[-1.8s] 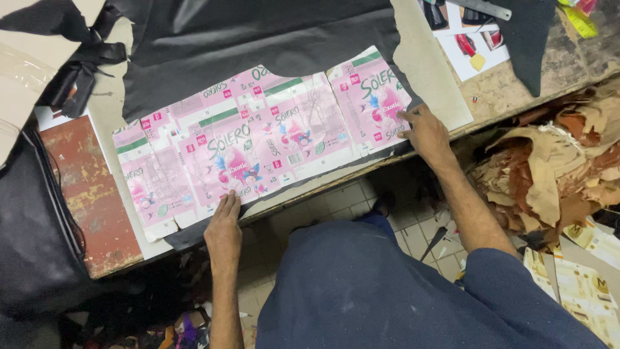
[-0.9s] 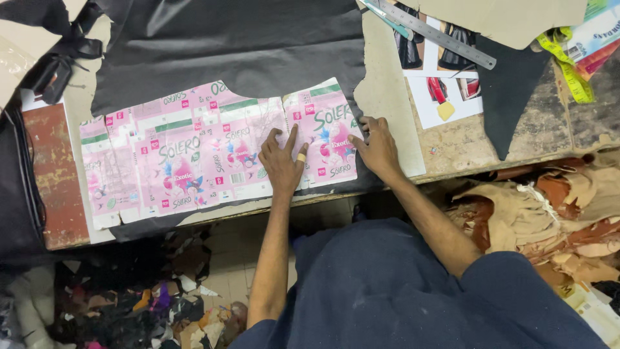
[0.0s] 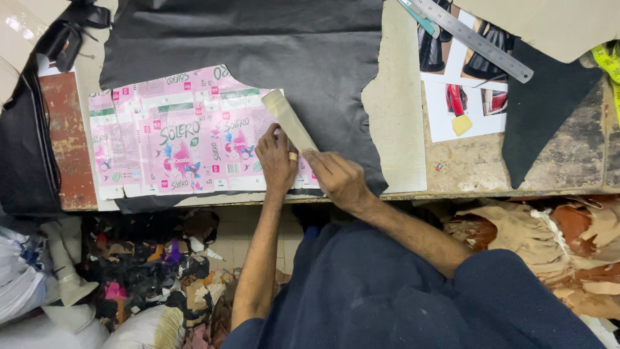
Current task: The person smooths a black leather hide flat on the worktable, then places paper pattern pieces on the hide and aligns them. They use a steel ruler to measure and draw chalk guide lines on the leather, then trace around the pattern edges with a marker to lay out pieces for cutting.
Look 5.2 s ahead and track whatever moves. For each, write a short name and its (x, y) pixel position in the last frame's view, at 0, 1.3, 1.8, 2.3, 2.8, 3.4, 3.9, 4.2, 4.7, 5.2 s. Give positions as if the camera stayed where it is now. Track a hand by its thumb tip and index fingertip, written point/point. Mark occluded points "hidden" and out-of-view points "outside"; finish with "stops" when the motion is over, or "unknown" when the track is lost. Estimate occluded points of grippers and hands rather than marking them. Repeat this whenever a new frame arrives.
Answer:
pink Solero cardboard pattern piece: (213, 136) (211, 138) (287, 112) (291, 110) (209, 105) (198, 135) (193, 142) (193, 140) (195, 137) (198, 137)
left hand: (294, 145)/(285, 125) (282, 189)/(257, 174) (299, 176)/(282, 151) (242, 183)/(255, 165) (162, 142)/(155, 138) (174, 177)/(155, 168) (164, 183)/(151, 178) (160, 183)/(147, 177) (159, 187)/(146, 181) (155, 191)/(143, 188)
right hand: (314, 162)/(308, 152) (336, 154)/(337, 144) (456, 95)/(453, 77) (459, 117)/(456, 94) (371, 126)/(380, 113) (331, 165)/(341, 138) (321, 166)/(317, 148) (324, 168)/(319, 151) (320, 175)/(311, 150) (318, 147)/(336, 107)

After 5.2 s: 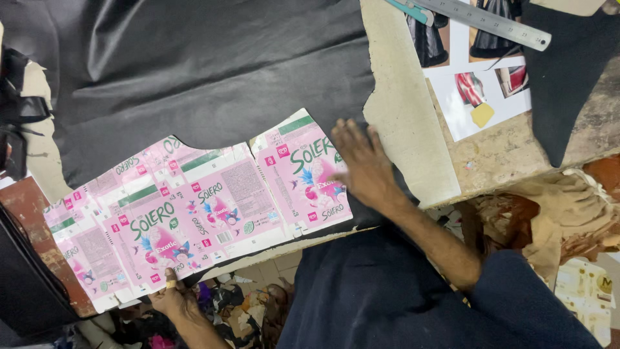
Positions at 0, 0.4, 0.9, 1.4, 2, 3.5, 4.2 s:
pink Solero cardboard pattern piece: (197, 206) (207, 202) (208, 203) (209, 197) (215, 197) (213, 216) (209, 201)
yellow tailor's chalk: (481, 114) (481, 114) (481, 114) (481, 114) (481, 114) (475, 114) (350, 114)
left hand: (169, 267)/(155, 267) (178, 262)/(163, 262) (186, 255)/(171, 253) (192, 250)/(175, 247) (195, 251)/(178, 247) (343, 176)/(335, 153) (364, 163)/(331, 103)
right hand: (331, 180)/(338, 133) (351, 205)/(351, 178) (361, 203)/(362, 178) (366, 200)/(365, 173) (371, 197)/(372, 170) (470, 117)/(476, 95) (357, 110)/(347, 94)

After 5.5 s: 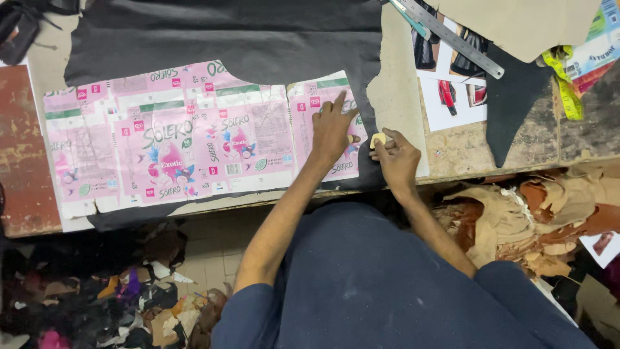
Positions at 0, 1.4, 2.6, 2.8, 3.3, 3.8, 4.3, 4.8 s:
pink Solero cardboard pattern piece: (209, 134) (228, 139) (227, 126) (225, 124) (224, 124) (222, 126) (225, 135) (217, 135)
yellow tailor's chalk: (378, 141) (331, 182) (194, 204) (189, 202) (124, 217) (227, 193) (351, 182) (418, 148)
left hand: (357, 142)/(358, 109) (256, 159)/(223, 145) (245, 150)/(211, 110) (235, 150)/(206, 112) (241, 150)/(210, 117) (244, 142)/(210, 109) (251, 145)/(217, 114) (257, 149)/(245, 122)
right hand: (375, 143)/(381, 130) (340, 180)/(326, 176) (202, 199)/(194, 191) (201, 195)/(191, 190) (135, 208)/(123, 203) (240, 182)/(231, 180) (354, 175)/(343, 169) (421, 143)/(418, 129)

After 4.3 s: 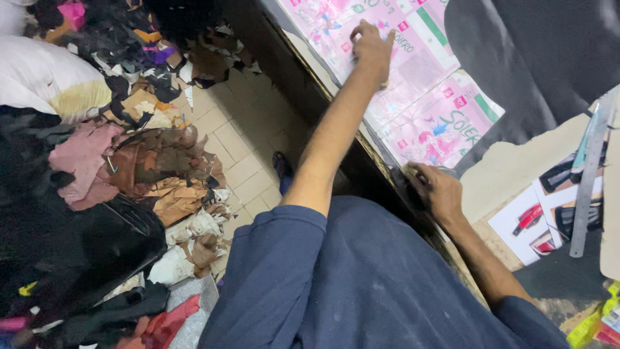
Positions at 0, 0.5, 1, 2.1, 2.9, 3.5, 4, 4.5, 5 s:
pink Solero cardboard pattern piece: (376, 44) (374, 36) (371, 31) stops
yellow tailor's chalk: (411, 173) (476, 215) hidden (474, 207) stops
left hand: (381, 71)/(396, 22) (379, 80)/(400, 53) (420, 131)/(408, 73) (422, 133)/(405, 75) (419, 133)/(418, 84) (384, 97)/(391, 40) (386, 92)/(391, 27) (379, 97)/(386, 36) (386, 97)/(385, 44)
right hand: (410, 176)/(411, 163) (475, 218)/(485, 209) (435, 122)/(469, 96) (397, 25)/outside outside outside (264, 19)/outside (289, 8)/outside outside

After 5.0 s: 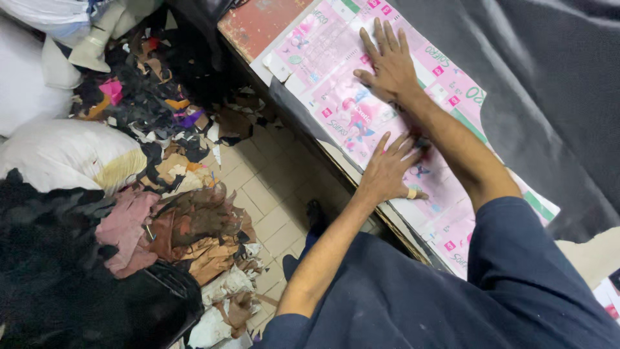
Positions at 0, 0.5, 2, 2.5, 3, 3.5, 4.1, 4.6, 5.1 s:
left hand: (427, 198)/(421, 147) (422, 196)/(401, 134) (445, 230)/(465, 199) (448, 233)/(469, 200) (447, 233)/(460, 201) (444, 234)/(454, 204) (453, 215)/(469, 190) (441, 229)/(446, 195) (448, 231)/(468, 199)
right hand: (345, 73)/(353, 28) (410, 138)/(429, 98) (502, 180)/(543, 146) (459, 142)/(488, 105) (387, 108)/(399, 66) (318, 93)/(319, 51) (284, 97)/(286, 49) (380, 76)/(401, 31) (478, 155)/(515, 115)

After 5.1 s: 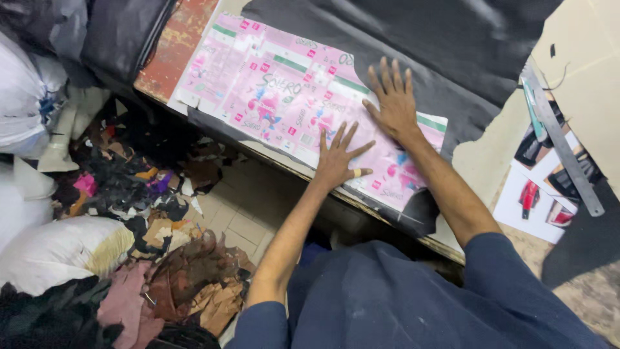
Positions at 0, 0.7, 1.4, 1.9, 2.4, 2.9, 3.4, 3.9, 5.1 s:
pink Solero cardboard pattern piece: (308, 107) (307, 108) (306, 107) (400, 113) (510, 121) outside outside outside hidden
yellow tailor's chalk: (472, 221) (472, 221) (472, 221) (472, 221) (472, 221) (468, 221) (470, 198) (465, 199) (439, 188)
left hand: (373, 174)/(376, 141) (370, 160)/(369, 134) (362, 141)/(363, 117) (288, 144)/(273, 128) (280, 228)/(268, 214) (354, 223)/(360, 211) (286, 162)/(289, 151) (237, 96)/(235, 81) (221, 86)/(216, 70)
right hand: (355, 99)/(363, 58) (420, 172)/(443, 148) (370, 181)/(383, 150) unknown

